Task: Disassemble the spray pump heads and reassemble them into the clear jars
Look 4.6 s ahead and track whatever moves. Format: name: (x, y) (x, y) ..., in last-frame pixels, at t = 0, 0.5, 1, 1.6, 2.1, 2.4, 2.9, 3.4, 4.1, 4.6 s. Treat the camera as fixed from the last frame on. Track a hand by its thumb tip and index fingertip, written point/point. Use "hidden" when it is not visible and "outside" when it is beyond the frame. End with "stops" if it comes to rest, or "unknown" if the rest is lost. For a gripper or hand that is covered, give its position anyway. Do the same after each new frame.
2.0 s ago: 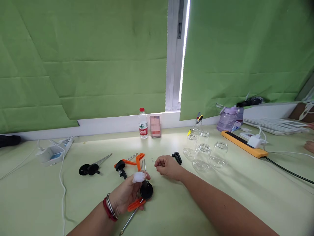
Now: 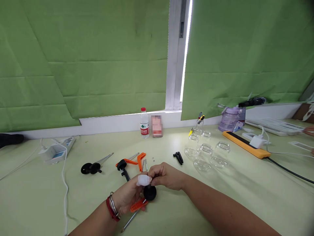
left hand: (150, 179)/(155, 176) (149, 178)/(154, 180) (150, 178)/(153, 180) (149, 176)/(153, 180) (148, 176)/(152, 181) (148, 176)/(153, 181) (148, 175)/(153, 181) (148, 175)/(153, 181) (148, 175)/(152, 181) (146, 172)/(152, 180)

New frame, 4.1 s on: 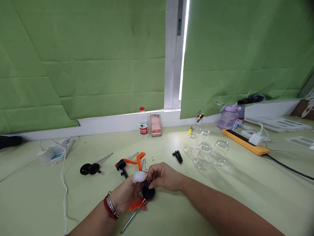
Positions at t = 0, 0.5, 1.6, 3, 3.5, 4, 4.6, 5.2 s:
assembled pump head with orange trigger: (145, 195) (146, 196) (145, 169) (113, 169) (114, 170) (111, 167) stops
black pump body with metal rod: (94, 168) (94, 168) (94, 168) (94, 168) (94, 168) (95, 166) (96, 164) (100, 156)
left hand: (147, 175)/(151, 180) (145, 172)/(151, 180) (150, 190)/(144, 158) (112, 161)/(108, 155) (114, 161)/(113, 156) (99, 163)/(97, 159) (103, 169)/(102, 162) (106, 155)/(103, 148)
right hand: (150, 191)/(150, 181) (149, 191)/(149, 181) (146, 181)/(137, 184) (149, 193)/(141, 184) (150, 195)/(142, 187) (150, 195)/(145, 192) (150, 193)/(145, 191) (145, 183)/(139, 166)

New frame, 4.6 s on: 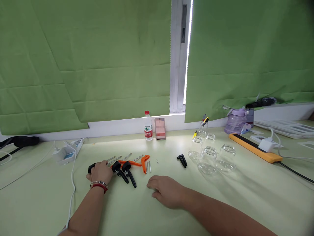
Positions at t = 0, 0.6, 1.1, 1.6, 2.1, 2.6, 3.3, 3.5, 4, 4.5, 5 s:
black pump body with metal rod: (104, 164) (111, 156) (119, 155) (121, 156) (133, 161) (144, 173) (148, 175) (148, 174) (151, 177) (153, 182) (153, 188)
orange trigger lever: (145, 161) (145, 161) (144, 161) (143, 162) (168, 160) (170, 160) (163, 168) (162, 170) (161, 175) (159, 179) (160, 182)
left hand: (109, 170)/(109, 163) (113, 156)/(110, 149) (121, 156)/(121, 150) (123, 157)/(123, 150) (134, 164)/(134, 156) (146, 176)/(149, 172) (152, 178)/(153, 168) (152, 177)/(154, 169) (156, 182)/(156, 171) (161, 194)/(159, 173) (153, 176)/(160, 175)
right hand: (154, 195)/(149, 193) (150, 185)/(143, 168) (141, 177)/(141, 172) (143, 172)/(142, 170) (169, 163)/(171, 161) (176, 163)/(173, 170) (171, 174)/(167, 168) (170, 178)/(166, 170) (168, 185)/(165, 177) (167, 190)/(163, 183) (166, 194)/(165, 197)

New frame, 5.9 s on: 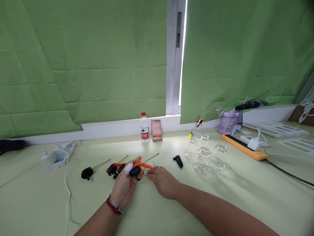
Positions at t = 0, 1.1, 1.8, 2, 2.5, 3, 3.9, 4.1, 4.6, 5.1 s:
black pump body with metal rod: (135, 171) (141, 175) (150, 186) (155, 186) (157, 187) (156, 187) (154, 185) (153, 185) (141, 172) (139, 172)
orange trigger lever: (144, 165) (150, 169) (162, 181) (158, 179) (156, 181) (158, 179) (151, 180) (149, 180) (144, 162) (143, 162)
thin metal bolt: (147, 172) hidden (150, 178) (156, 173) (154, 177) hidden hidden hidden (145, 180) (144, 179)
left hand: (134, 163)/(139, 161) (139, 165)/(144, 165) (149, 171)/(155, 176) (152, 173)/(160, 177) (154, 175)/(159, 181) (151, 173)/(158, 182) (163, 194)/(165, 182) (162, 193)/(164, 183) (146, 169)/(147, 170) (145, 168)/(145, 170)
right hand: (155, 181)/(146, 177) (156, 197)/(154, 198) (153, 181)/(147, 182) (157, 168)/(155, 166) (155, 170)/(153, 170) (154, 177)/(149, 181) (154, 195)/(147, 192) (154, 196)/(146, 191) (165, 166)/(158, 159) (166, 167)/(162, 162)

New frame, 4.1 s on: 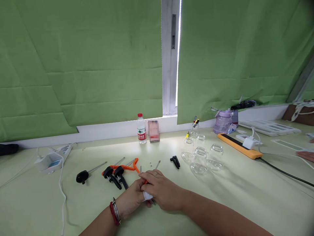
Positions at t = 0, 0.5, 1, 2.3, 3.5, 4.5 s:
black pump body with metal rod: (149, 187) (137, 174) (135, 174) (136, 173) (136, 174) (140, 170)
orange trigger lever: (145, 182) (140, 164) stops
black spray nozzle: (174, 163) (174, 163) (173, 160) (152, 177) (150, 180) (152, 190)
left hand: (158, 195)/(160, 185) (142, 171)/(143, 172) (141, 170)/(141, 172) (141, 170)/(143, 169) (143, 178)/(135, 162) (155, 199)/(143, 161)
right hand: (150, 198)/(142, 194) (162, 167)/(155, 160) (163, 168)/(159, 164) (156, 179)/(156, 181) (150, 184)/(143, 180) (148, 186)/(145, 180)

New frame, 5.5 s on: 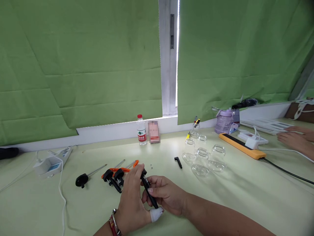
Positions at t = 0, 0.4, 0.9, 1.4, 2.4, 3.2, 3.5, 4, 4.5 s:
black pump body with metal rod: (143, 174) (143, 176) (143, 180) (146, 202) (145, 200) (146, 202) stops
small metal nut: (152, 167) (152, 167) (152, 167) (152, 167) (154, 171) (146, 190) hidden hidden hidden
left hand: (155, 204)/(144, 166) (156, 206)/(147, 166) (154, 203)/(146, 167) (147, 192)/(151, 184) (144, 181)/(150, 185) (145, 187)/(151, 187) (147, 189)/(152, 186) stops
right hand: (149, 191)/(143, 187) (147, 193)/(144, 192) (147, 190)/(144, 193) (156, 190)/(156, 190) (156, 173)/(154, 175) (148, 192)/(144, 190) (146, 199)/(144, 194) (148, 200)/(145, 192) (149, 201)/(145, 191)

